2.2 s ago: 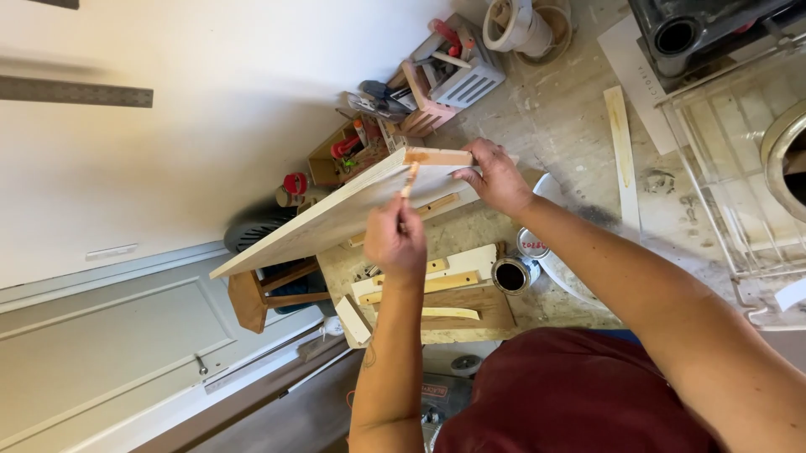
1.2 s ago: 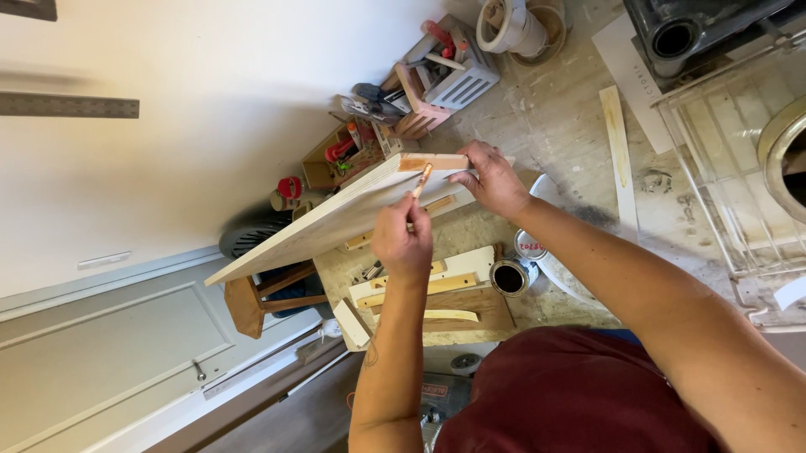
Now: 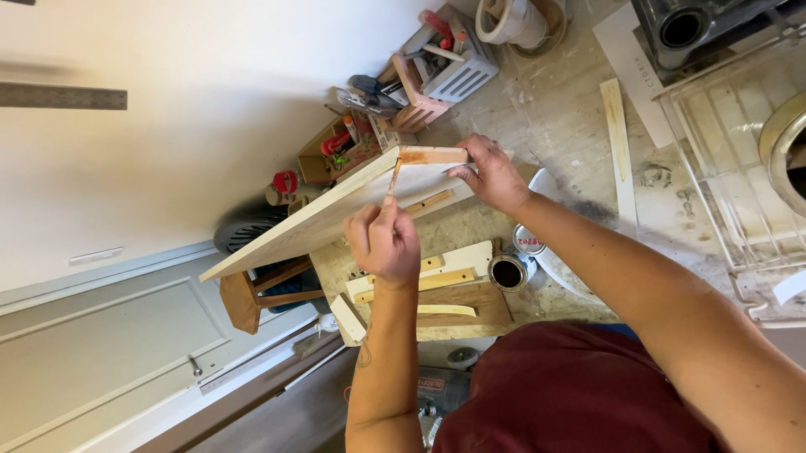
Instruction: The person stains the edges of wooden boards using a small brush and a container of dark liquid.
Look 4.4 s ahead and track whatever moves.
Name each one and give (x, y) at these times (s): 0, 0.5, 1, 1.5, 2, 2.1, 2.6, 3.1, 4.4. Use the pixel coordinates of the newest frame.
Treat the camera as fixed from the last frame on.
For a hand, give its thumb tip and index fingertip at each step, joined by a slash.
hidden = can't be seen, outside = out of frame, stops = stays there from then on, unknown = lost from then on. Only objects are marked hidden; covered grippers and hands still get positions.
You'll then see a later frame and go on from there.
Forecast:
small wooden brush stick: (394, 179) (428, 210) (495, 276) (430, 308) (307, 370) (267, 384) (239, 374) (436, 176) hidden
left hand: (386, 204)/(393, 199) (417, 230)/(419, 222) (490, 280)/(487, 281) (498, 262)/(490, 273) (283, 371)/(292, 361) (225, 402)/(246, 377) (212, 390)/(221, 379) (436, 166)/(436, 172) (425, 165)/(411, 173)
right hand: (447, 172)/(455, 151) (462, 183)/(468, 162) (500, 174)/(517, 155) (570, 280)/(585, 268) (555, 291)/(569, 282) (556, 282)/(569, 275) (544, 234)/(556, 222) (490, 184)/(496, 146) (483, 163)/(482, 149)

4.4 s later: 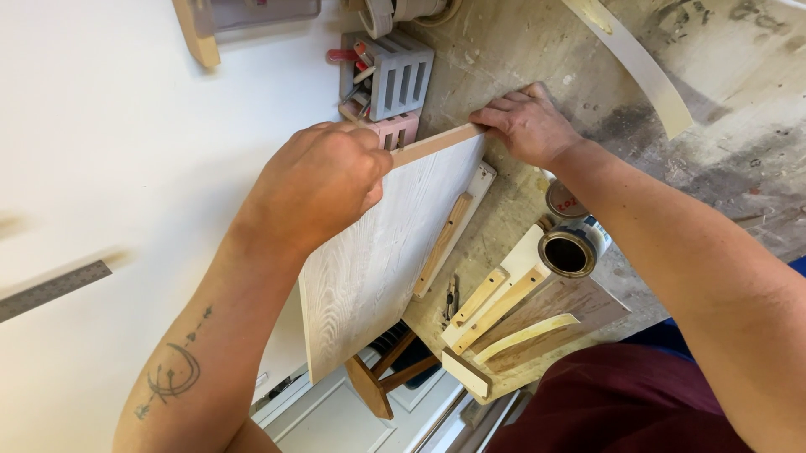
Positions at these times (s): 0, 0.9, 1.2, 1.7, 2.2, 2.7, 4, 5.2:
small wooden brush stick: hidden (324, 189) (349, 154) (381, 136) (364, 143) (386, 143) (315, 163) (325, 142)
left hand: (366, 171)/(354, 186) (304, 209)/(292, 229) (337, 148)/(352, 159) (374, 120)/(375, 126) (354, 116)/(358, 126) (382, 119)/(382, 130) (305, 137)/(300, 147) (322, 126)/(325, 136)

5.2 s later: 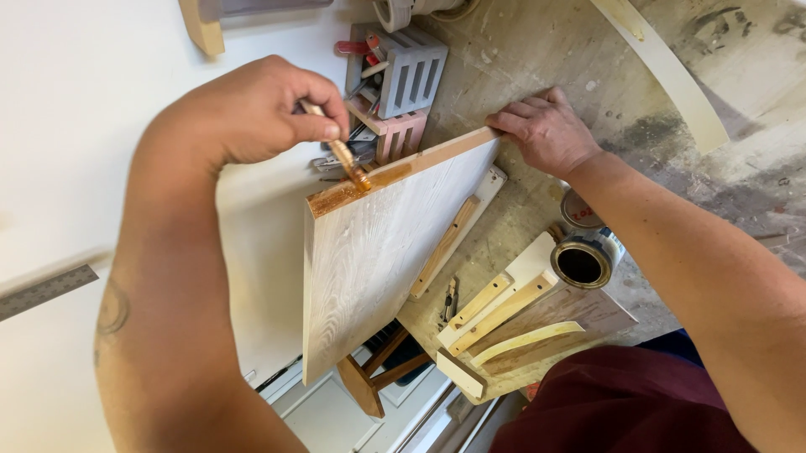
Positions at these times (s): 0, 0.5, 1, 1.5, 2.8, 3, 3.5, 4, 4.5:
small wooden brush stick: (339, 148) (338, 157) (367, 145) (395, 137) (372, 143) (342, 151) (356, 145) (348, 148) (301, 163)
left hand: (337, 132)/(339, 143) (330, 137)/(337, 152) (359, 123)/(365, 136) (390, 117)/(398, 128) (376, 123)/(364, 143) (330, 128)/(330, 151) (350, 121)/(356, 138) (345, 126)/(349, 141) (294, 136)/(298, 160)

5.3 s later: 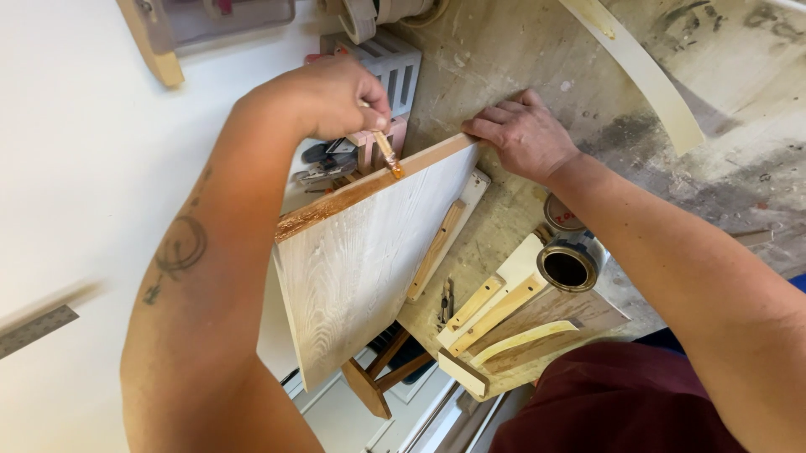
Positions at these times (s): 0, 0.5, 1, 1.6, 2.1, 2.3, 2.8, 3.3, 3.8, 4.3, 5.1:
small wooden brush stick: (384, 146) (356, 151) (370, 154) (280, 185) (320, 172) (353, 155) (404, 144) (411, 142) (392, 153) (379, 156) (345, 178)
left hand: (382, 124)/(380, 133) (356, 132)/(353, 140) (371, 130)/(369, 139) (275, 160)/(278, 175) (321, 149)/(320, 161) (349, 134)/(349, 146) (400, 116)/(404, 131) (395, 124)/(414, 130) (375, 135)/(396, 140) (354, 134)/(382, 143) (326, 159)/(354, 173)

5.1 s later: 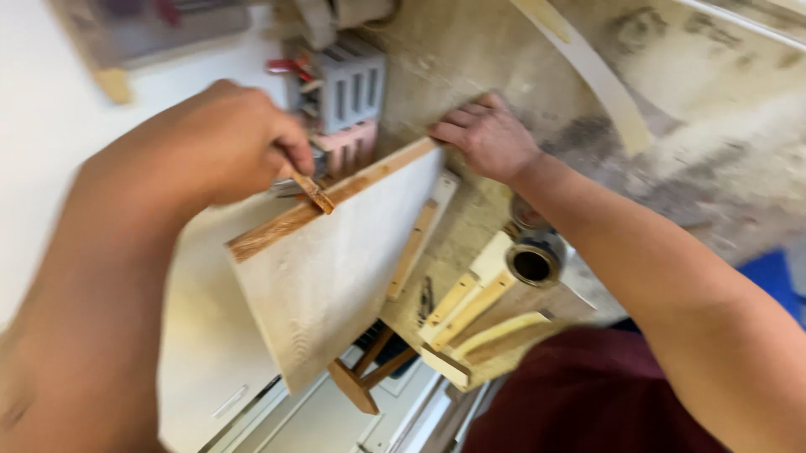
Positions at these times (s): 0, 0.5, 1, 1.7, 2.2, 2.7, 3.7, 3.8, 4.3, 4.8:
small wooden brush stick: (309, 187) (514, 287) (522, 278) hidden hidden hidden hidden hidden (301, 394) (378, 136)
left hand: (288, 170)/(318, 182) (496, 287)/(492, 290) (520, 280)/(519, 287) (302, 442)/(312, 413) unknown

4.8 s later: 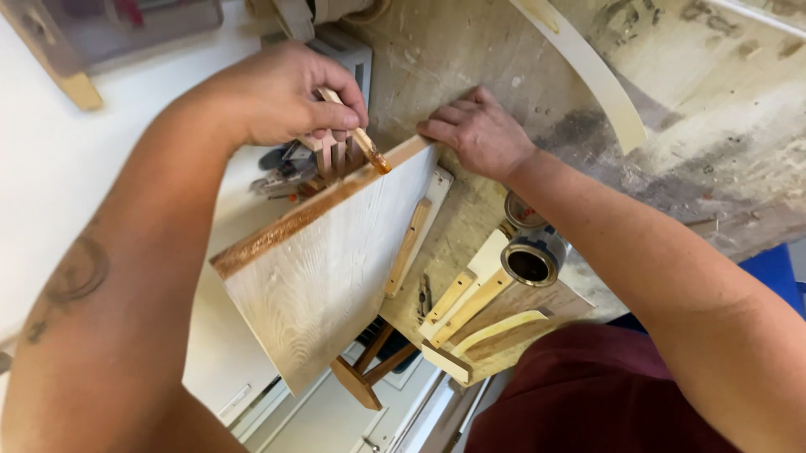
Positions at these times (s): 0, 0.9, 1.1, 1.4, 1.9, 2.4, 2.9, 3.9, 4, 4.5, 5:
small wooden brush stick: (360, 137) (372, 136) (376, 143) (353, 157) (362, 149) (331, 167) (321, 163) (458, 197) (455, 172) (398, 163) (426, 149)
left hand: (358, 126)/(361, 130) (367, 123)/(374, 130) (365, 122)/(373, 134) (338, 133)/(350, 147) (349, 131)/(362, 141) (310, 144)/(333, 153) (290, 145)/(313, 155) (245, 343)/(240, 340) (232, 318)/(233, 313) (234, 303)/(252, 298) (230, 305)/(252, 299)
right hand: (444, 134)/(419, 127) (451, 135)/(417, 126) (452, 135)/(418, 127) (457, 135)/(418, 127) (456, 135)/(418, 127) (456, 135)/(418, 127) (437, 141)/(417, 122) (469, 205)/(461, 210) (469, 175)/(461, 176) (412, 160)/(412, 153) (434, 147)/(437, 144)

